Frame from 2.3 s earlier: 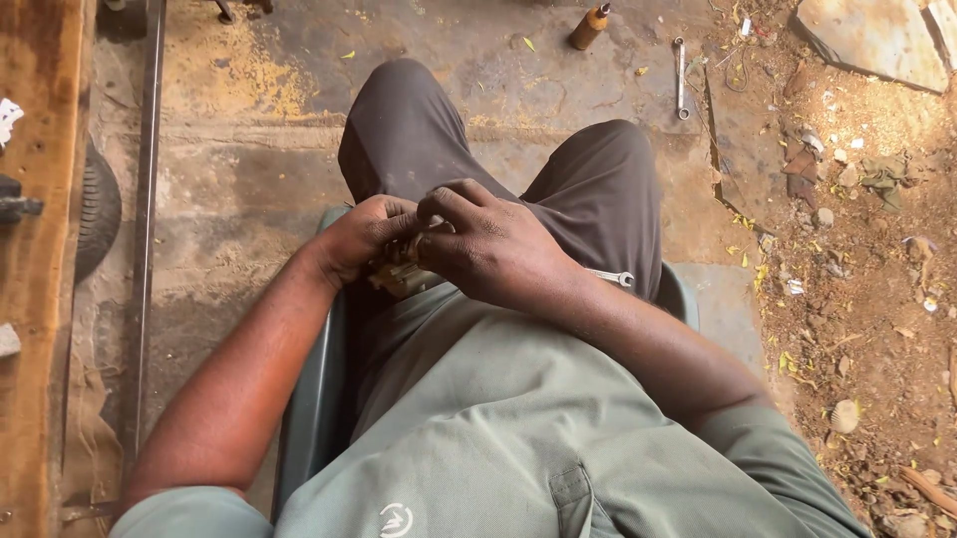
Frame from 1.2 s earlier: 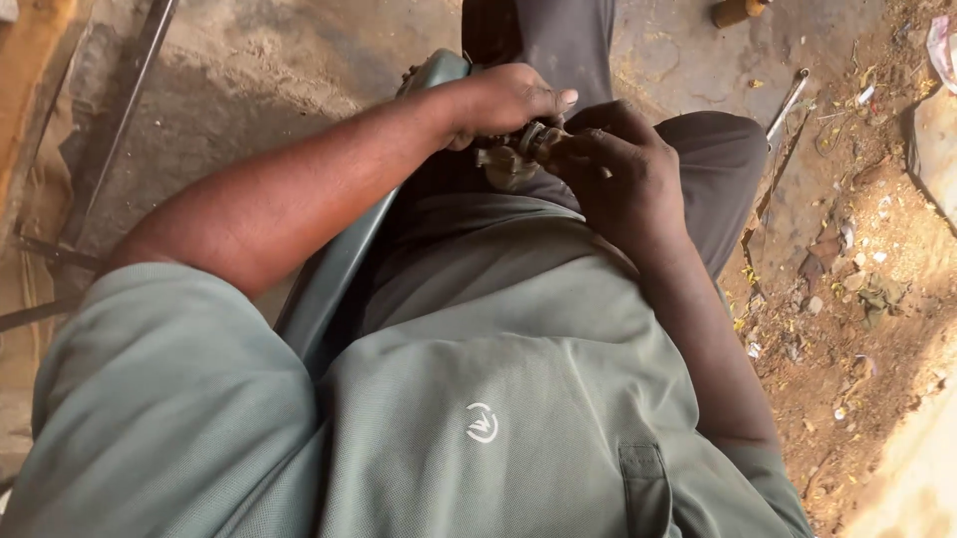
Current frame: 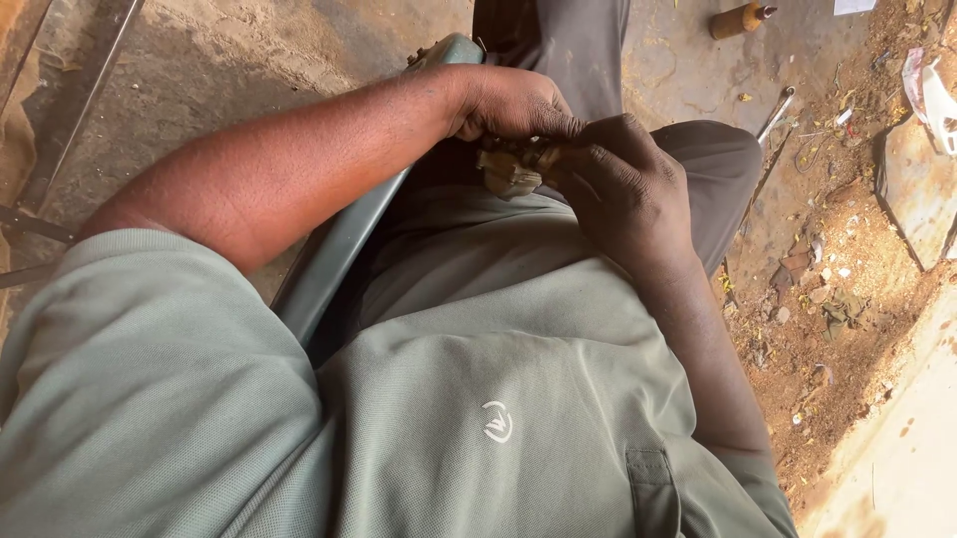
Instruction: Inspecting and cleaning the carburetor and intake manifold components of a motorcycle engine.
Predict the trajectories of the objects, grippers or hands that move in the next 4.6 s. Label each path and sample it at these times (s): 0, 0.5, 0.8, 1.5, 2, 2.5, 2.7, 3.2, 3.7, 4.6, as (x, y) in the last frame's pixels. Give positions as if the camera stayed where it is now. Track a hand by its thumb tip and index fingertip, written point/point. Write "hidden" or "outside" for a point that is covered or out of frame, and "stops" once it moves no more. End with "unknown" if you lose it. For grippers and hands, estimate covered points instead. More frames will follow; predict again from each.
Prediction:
left hand: (594, 136)/(546, 161) (595, 135)/(555, 164) (603, 121)/(559, 163) (599, 76)/(581, 118) (613, 92)/(579, 144) (613, 83)/(578, 147) (612, 82)/(577, 146) (611, 82)/(577, 146) (612, 84)/(578, 140) (607, 90)/(576, 146)
right hand: (547, 172)/(558, 158) (546, 175)/(562, 164) (560, 179)/(564, 173) (563, 176)/(570, 167) (548, 189)/(557, 174) (549, 181)/(558, 168) (548, 177)/(560, 167) (548, 182)/(559, 163) (548, 179)/(557, 165) (553, 191)/(560, 173)

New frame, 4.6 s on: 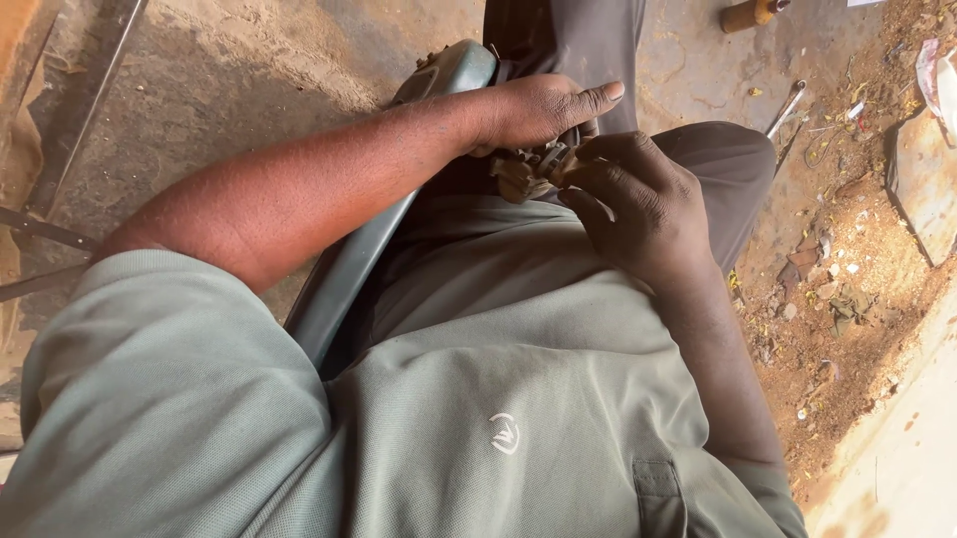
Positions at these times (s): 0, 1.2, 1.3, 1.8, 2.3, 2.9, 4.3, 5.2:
metal carburetor with curved intake manifold: (541, 163) (612, 88) (613, 87) (599, 105) (599, 111) stops
left hand: (618, 90)/(584, 145) (611, 84)/(608, 59) (610, 89)/(604, 59) (591, 118)/(588, 82) (595, 118)/(599, 82) (586, 129)/(599, 88) (581, 116)/(599, 83) (593, 136)/(606, 88)
right hand: (564, 191)/(572, 173) (623, 123)/(628, 108) (624, 117)/(625, 102) (614, 127)/(610, 120) (614, 126)/(610, 129) (611, 133)/(611, 130) (615, 129)/(612, 136) (618, 130)/(609, 111)

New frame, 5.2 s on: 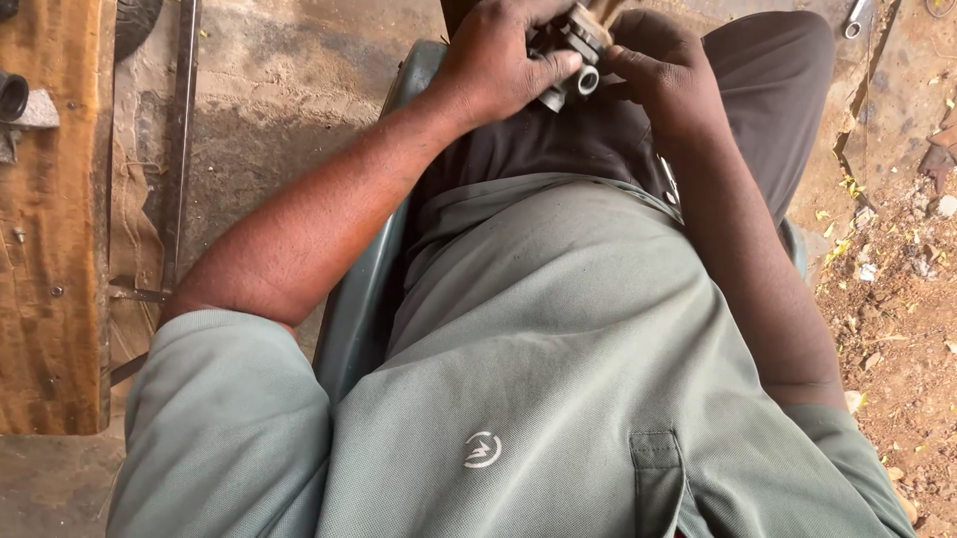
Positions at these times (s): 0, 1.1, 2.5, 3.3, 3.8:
metal carburetor with curved intake manifold: (580, 42) (573, 49) (561, 42) stops
left hand: (581, 64)/(580, 5) (562, 52)/(554, 31) (549, 76)/outside (559, 85)/(554, 4) (561, 79)/(560, 13)
right hand: (609, 45)/(596, 28) (596, 55)/(594, 28) (595, 47)/(595, 49) (597, 43)/(595, 45) (587, 44)/(592, 56)

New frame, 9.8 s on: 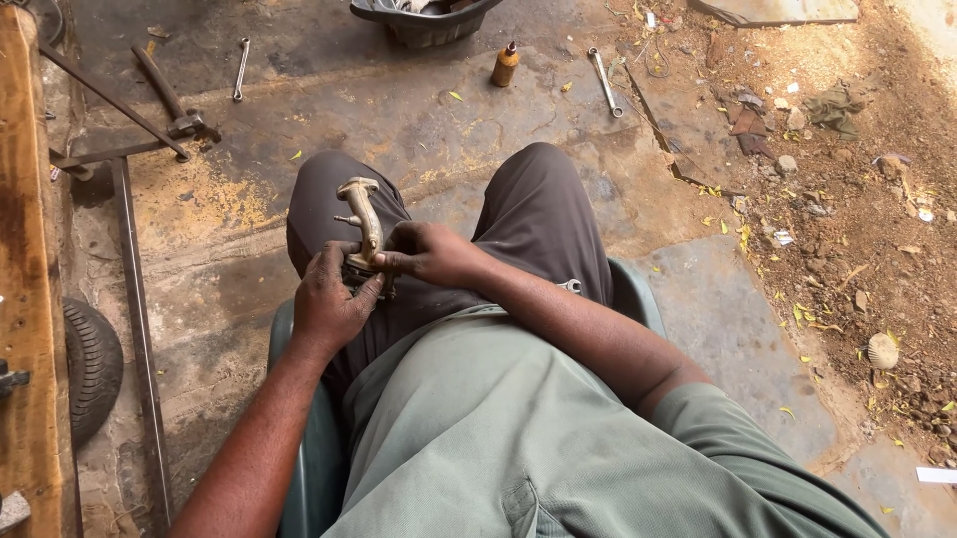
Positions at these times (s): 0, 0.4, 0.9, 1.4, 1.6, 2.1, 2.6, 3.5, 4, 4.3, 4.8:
right hand: (378, 261)/(391, 254) (382, 259)/(398, 254) (387, 256)/(388, 251) (384, 254)/(398, 252) (388, 254)/(388, 250) (384, 260)/(398, 252) (390, 255)/(391, 248) (389, 257)/(406, 252) (397, 251)/(398, 243) stops

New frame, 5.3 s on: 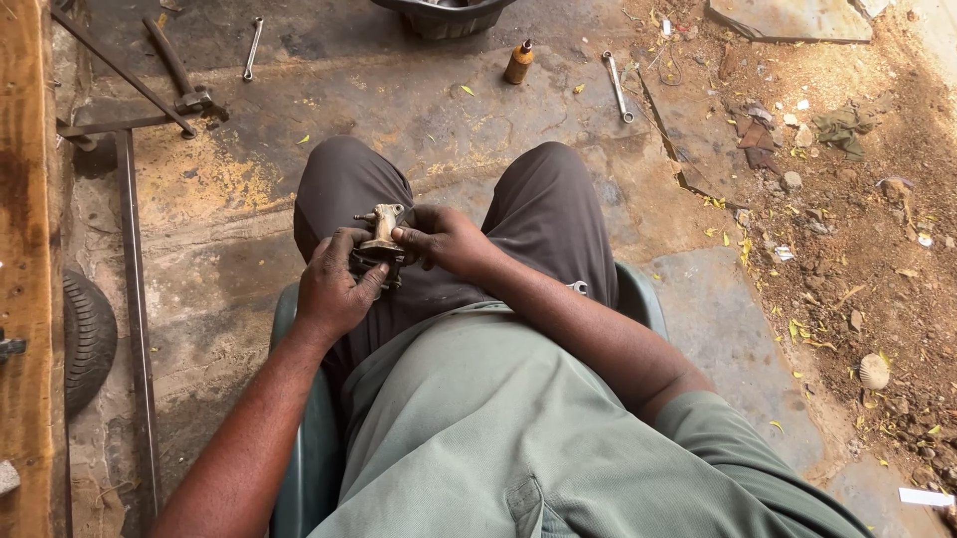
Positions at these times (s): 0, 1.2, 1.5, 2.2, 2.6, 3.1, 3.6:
metal carburetor with curved intake manifold: (383, 245) (389, 252) (386, 246) (394, 249) (393, 245) (399, 247) (405, 250)
left hand: (384, 266)/(364, 239) (393, 269)/(375, 244) (393, 270)/(380, 246) (400, 271)/(376, 238) (402, 269)/(380, 247) (404, 269)/(382, 249) (409, 274)/(389, 249)
right hand: (397, 231)/(401, 240) (385, 219)/(396, 238) (400, 229)/(398, 226) (427, 251)/(418, 228) (443, 188)/(436, 179) (439, 229)/(422, 206) (442, 216)/(415, 206)

